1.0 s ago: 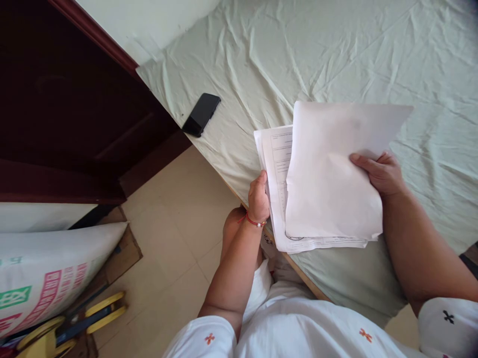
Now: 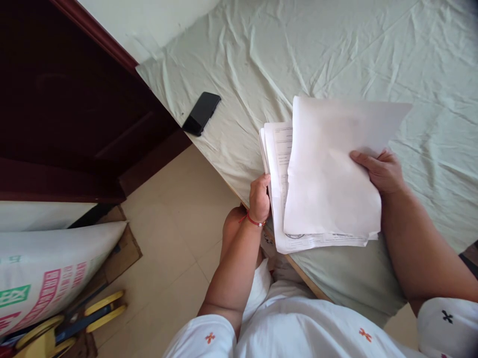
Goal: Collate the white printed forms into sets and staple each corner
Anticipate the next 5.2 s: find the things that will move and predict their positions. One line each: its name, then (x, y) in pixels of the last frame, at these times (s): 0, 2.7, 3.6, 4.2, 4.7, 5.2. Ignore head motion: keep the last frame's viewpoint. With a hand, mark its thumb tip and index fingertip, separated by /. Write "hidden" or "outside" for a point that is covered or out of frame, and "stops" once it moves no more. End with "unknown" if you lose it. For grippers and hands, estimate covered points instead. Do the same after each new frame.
stack of white printed forms: (326, 175) (327, 183) (327, 172) (325, 174) (316, 180) (315, 184)
left hand: (267, 172)/(268, 189) (277, 169)/(282, 165) (267, 165)/(280, 162) (272, 167)/(281, 161) stops

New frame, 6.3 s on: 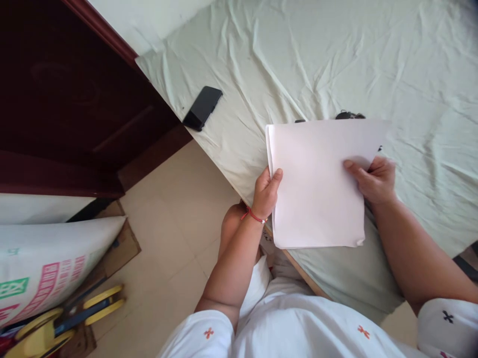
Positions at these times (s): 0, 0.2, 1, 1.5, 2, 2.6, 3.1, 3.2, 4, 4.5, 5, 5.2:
stack of white printed forms: (320, 183) (319, 183) (321, 194) (325, 205) (325, 207) (326, 215) (324, 215) (324, 216) (321, 219) stops
left hand: (282, 168)/(286, 157) (280, 168)/(285, 157) (285, 182)/(292, 173) (288, 185)/(295, 184) (288, 186)/(296, 185) (284, 183)/(294, 174) (286, 182)/(294, 172) (285, 182)/(293, 171) (278, 178)/(285, 174) stops
right hand: (344, 165)/(353, 175) (344, 165)/(354, 177) (357, 143)/(345, 120) (310, 145)/(295, 138) (300, 148)/(300, 158) (290, 162)/(277, 157) (290, 158)/(272, 154) (289, 160)/(272, 157) (282, 162)/(267, 156) (280, 164)/(269, 164) (278, 166)/(273, 169) (281, 166)/(276, 167)

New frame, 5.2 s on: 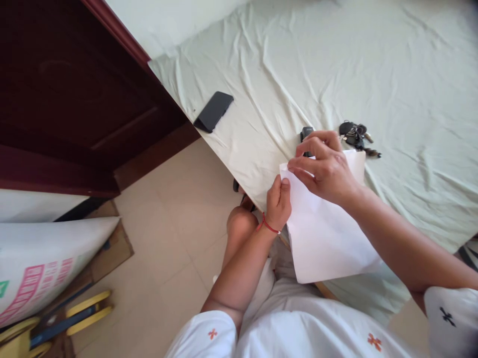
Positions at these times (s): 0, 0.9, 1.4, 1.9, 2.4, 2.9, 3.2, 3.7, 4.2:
stack of white printed forms: (329, 218) (330, 221) (329, 219) (329, 220) (331, 219) (329, 221) (329, 216) (337, 230) (337, 231)
right hand: (294, 168)/(289, 168) (294, 165)/(291, 166) (289, 165)/(282, 165) (290, 167)/(286, 169) (309, 157)/(304, 151) (352, 184)/(348, 186) (345, 181)/(346, 188) (347, 190)/(346, 192) (351, 184)/(346, 185)

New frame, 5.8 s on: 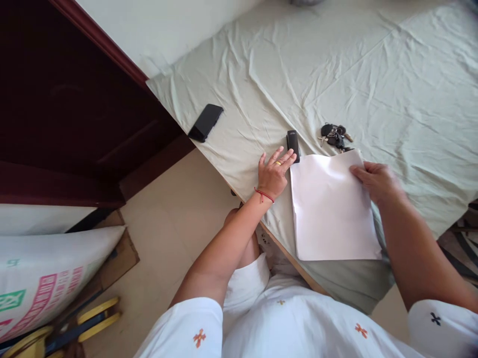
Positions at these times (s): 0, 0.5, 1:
stack of white printed forms: hidden (328, 226) (305, 200)
left hand: (281, 169)/(300, 156) (271, 178)/(273, 170) (273, 198)/(271, 208)

